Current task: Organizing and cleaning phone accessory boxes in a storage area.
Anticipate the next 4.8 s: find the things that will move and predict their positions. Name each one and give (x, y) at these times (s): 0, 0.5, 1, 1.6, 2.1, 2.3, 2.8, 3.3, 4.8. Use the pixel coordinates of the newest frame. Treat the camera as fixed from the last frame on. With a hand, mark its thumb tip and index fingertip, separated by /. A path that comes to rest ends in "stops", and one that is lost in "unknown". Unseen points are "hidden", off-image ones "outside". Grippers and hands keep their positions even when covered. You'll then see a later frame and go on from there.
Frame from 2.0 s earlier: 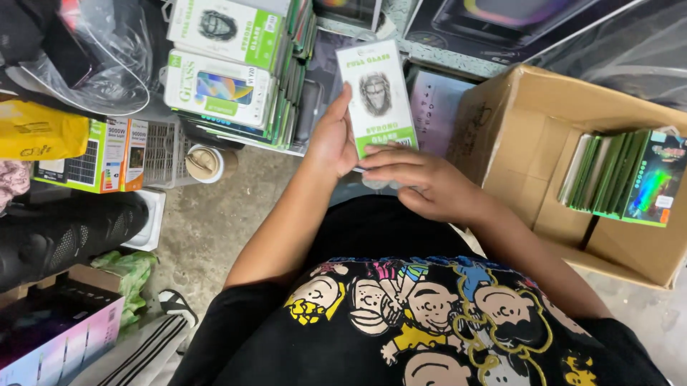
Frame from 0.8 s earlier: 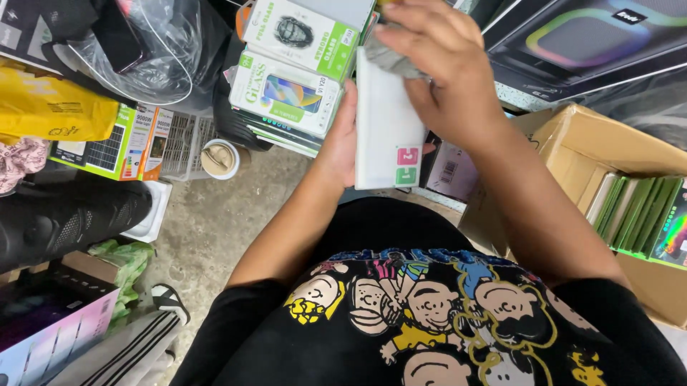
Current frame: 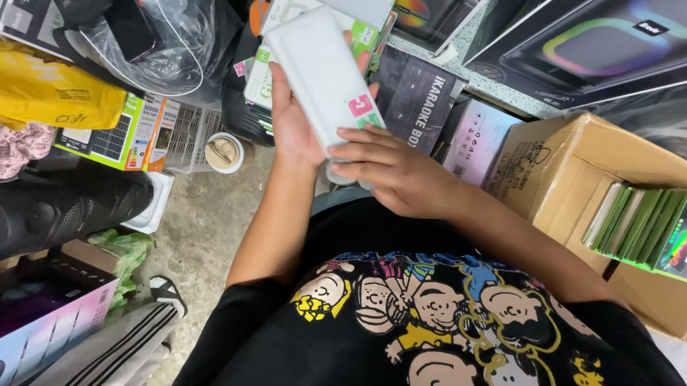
grey cleaning cloth: (341, 174) (379, 113) (415, 75) (425, 44) (481, 104) (549, 154) outside (652, 237) (651, 218)
white and green screen protector pack: (324, 84) (305, 51) (349, 19) (367, 8) outside stops
black holographic screen protector pack: (676, 244) (676, 244) (676, 244) (676, 244) (676, 244) (676, 244) outside (657, 213) (616, 185)
left hand: (270, 65)/(326, 31) (277, 49)/(280, 19) (326, 22)/outside (405, 84)/(397, 44) (428, 86)/(414, 37) (503, 112)/(517, 72) (598, 197)/(608, 182) (639, 209)/(608, 212) (600, 184)/(593, 154)
right hand: (371, 182)/(335, 171) (362, 118)/(359, 99) (382, 76)/(388, 62) (414, 27)/(425, 25) (464, 91)/(464, 83) (518, 160)/(532, 140) (666, 223)/(680, 232) (651, 233)/(674, 229) (633, 206)/(639, 204)

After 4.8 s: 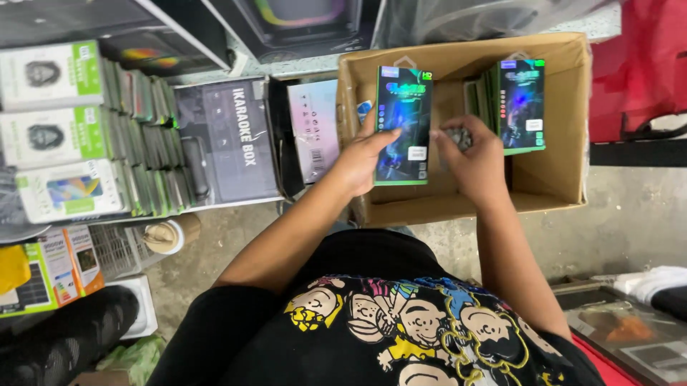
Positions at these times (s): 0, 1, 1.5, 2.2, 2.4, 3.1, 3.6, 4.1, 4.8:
grey cleaning cloth: (458, 138) (347, 156) (284, 166) (189, 215) (107, 132) (118, 246) (127, 206) (179, 139) (206, 153)
black holographic screen protector pack: (403, 125) (260, 154) (238, 148) (206, 163) (200, 169) (121, 149) (81, 155) (122, 130) (121, 133)
left hand: (395, 129)/(387, 97) (224, 150)/(262, 142) (209, 149)/(227, 140) (156, 157)/(210, 146) (140, 158)/(198, 162) (38, 170)/(90, 133) (18, 174)/(59, 137) (108, 171)/(60, 149) (132, 172)/(82, 149)
right hand: (436, 135)/(444, 128) (277, 212)/(239, 209) (275, 172)/(277, 141) (207, 231)/(166, 200) (158, 149)/(75, 123) (137, 231)/(90, 240) (108, 199)/(71, 191) (154, 126)/(156, 122) (184, 165)/(195, 154)

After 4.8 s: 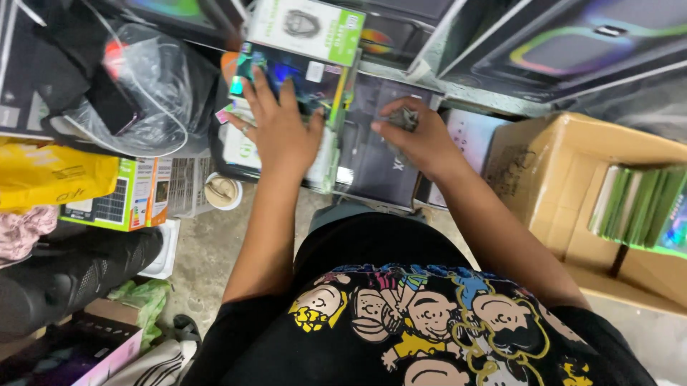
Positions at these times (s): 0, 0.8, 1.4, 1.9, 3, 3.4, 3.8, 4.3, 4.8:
grey cleaning cloth: (401, 122) (647, 209) (646, 204) (654, 206) (561, 128) (450, 166) (438, 161) (422, 154) (362, 158)
black holographic screen protector pack: (290, 81) (257, 73) stops
black holographic screen protector pack: (676, 220) (673, 178) (666, 173) (682, 174) (540, 175) (464, 155) (409, 127) (372, 117) (356, 119)
left hand: (322, 118)/(290, 82) (581, 169)/(587, 149) (616, 174)/(593, 180) (654, 183)/(641, 186) (515, 147)/(528, 154) (417, 127)/(457, 129) (375, 113)/(406, 112) (348, 104)/(359, 98) (314, 96)/(365, 88)
right hand: (378, 126)/(385, 120) (627, 203)/(649, 191) (633, 204)/(666, 192) (645, 203)/(677, 193) (562, 149)/(577, 103) (461, 174)/(442, 144) (422, 208)/(390, 191) (408, 164)/(411, 133) (358, 181)/(345, 140)

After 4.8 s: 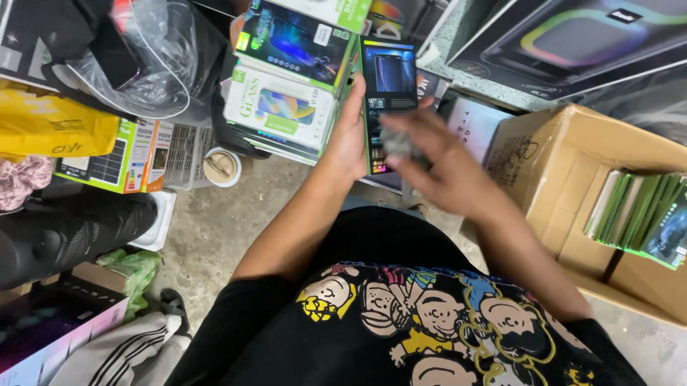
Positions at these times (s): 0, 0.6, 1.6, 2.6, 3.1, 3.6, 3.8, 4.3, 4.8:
grey cleaning cloth: (399, 145) hidden (425, 51) (436, 95) (597, 199) (653, 231) (647, 227) (671, 232) (676, 168)
black holographic screen protector pack: (391, 105) (366, 105) (359, 20) (318, 12) stops
black holographic screen protector pack: (668, 227) (668, 227) (668, 227) (668, 227) (668, 227) (643, 206) (644, 204) (650, 205) (579, 183)
left hand: (352, 76)/(402, 75) (317, 76)/(366, 69) (344, 57)/(324, 23) (394, 94)/(372, 53) (555, 135)/(569, 107) (615, 191)/(597, 193) (621, 203)/(598, 207) (632, 206)/(619, 205) (558, 178)/(559, 156)
right hand: (392, 167)/(384, 124) (367, 107)/(320, 85) (399, 44)/(395, 34) (418, 90)/(423, 74) (611, 187)/(606, 170) (648, 230)/(672, 221) (640, 225)/(670, 216) (661, 230)/(679, 220) (661, 183)/outside

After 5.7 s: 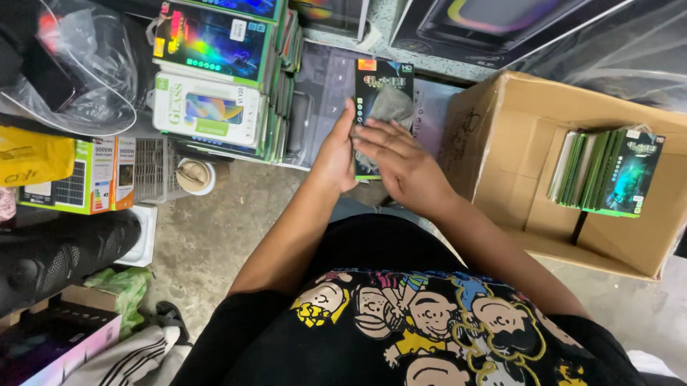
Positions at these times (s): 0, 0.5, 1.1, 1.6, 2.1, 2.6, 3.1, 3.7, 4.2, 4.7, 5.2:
grey cleaning cloth: (389, 109) (397, 130) (371, 116) (349, 33) (273, 101) (297, 80) (317, 62) (348, 90) (528, 139) (621, 195) (614, 191)
black holographic screen protector pack: (383, 118) (336, 82) (340, 94) (322, 104) (307, 97) (256, 75) (260, 44) (250, 55) (211, 49) stops
black holographic screen protector pack: (631, 173) (631, 173) (631, 173) (631, 173) (631, 173) (631, 173) (631, 173) (631, 173) (631, 173) (604, 172) (610, 170)
left hand: (344, 101)/(376, 102) (307, 69)/(320, 52) (340, 85)/(321, 60) (283, 72)/(341, 73) (250, 66)/(314, 58) (179, 61)/(248, 21) (258, 76)/(205, 28) (275, 88)/(247, 46) (439, 109)/(443, 63) (556, 181)/(558, 155) (607, 167)/(577, 178)
right hand: (382, 161)/(358, 143) (394, 130)/(392, 100) (355, 126)/(361, 96) (344, 59)/outside (294, 119)/(258, 85) (291, 158)/(251, 132) (309, 58)/(305, 42) (337, 78)/(339, 65) (527, 131)/(532, 117) (611, 193)/(632, 192) (606, 195)/(625, 189)

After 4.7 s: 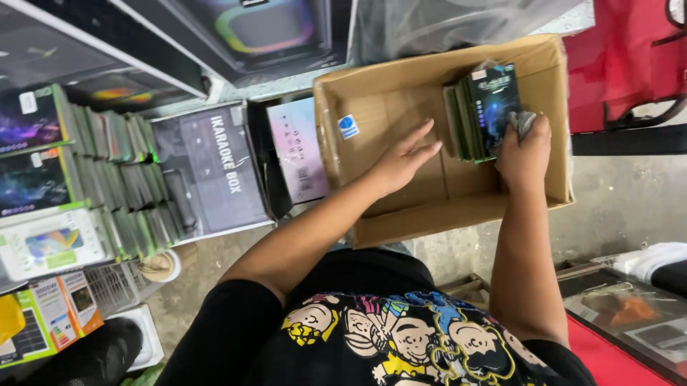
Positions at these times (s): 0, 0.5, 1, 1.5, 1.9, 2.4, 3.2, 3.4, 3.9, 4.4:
grey cleaning cloth: (522, 123) (520, 118) (543, 119) (443, 144) (271, 155) (216, 208) (232, 191) (205, 225) (101, 192) hidden
black holographic screen protector pack: (497, 107) (509, 99) (526, 92) (377, 148) (270, 224) (199, 225) (147, 208) (119, 202) (147, 237) (54, 259)
left hand: (437, 148)/(434, 118) (489, 106)/(483, 119) (497, 101)/(506, 114) (381, 148)/(371, 120) (241, 183)/(297, 173) (170, 191)/(219, 176) (156, 177)/(174, 162) (164, 176)/(174, 150) (135, 194)/(200, 182) (58, 218)/(130, 180)
right hand: (511, 126)/(531, 116) (514, 126)/(530, 112) (539, 128)/(549, 106) (434, 147)/(439, 121) (300, 167)/(258, 138) (228, 234)/(191, 232) (223, 208)/(218, 182) (201, 224)/(191, 207) (126, 197)/(76, 183) (162, 265)/(109, 272)

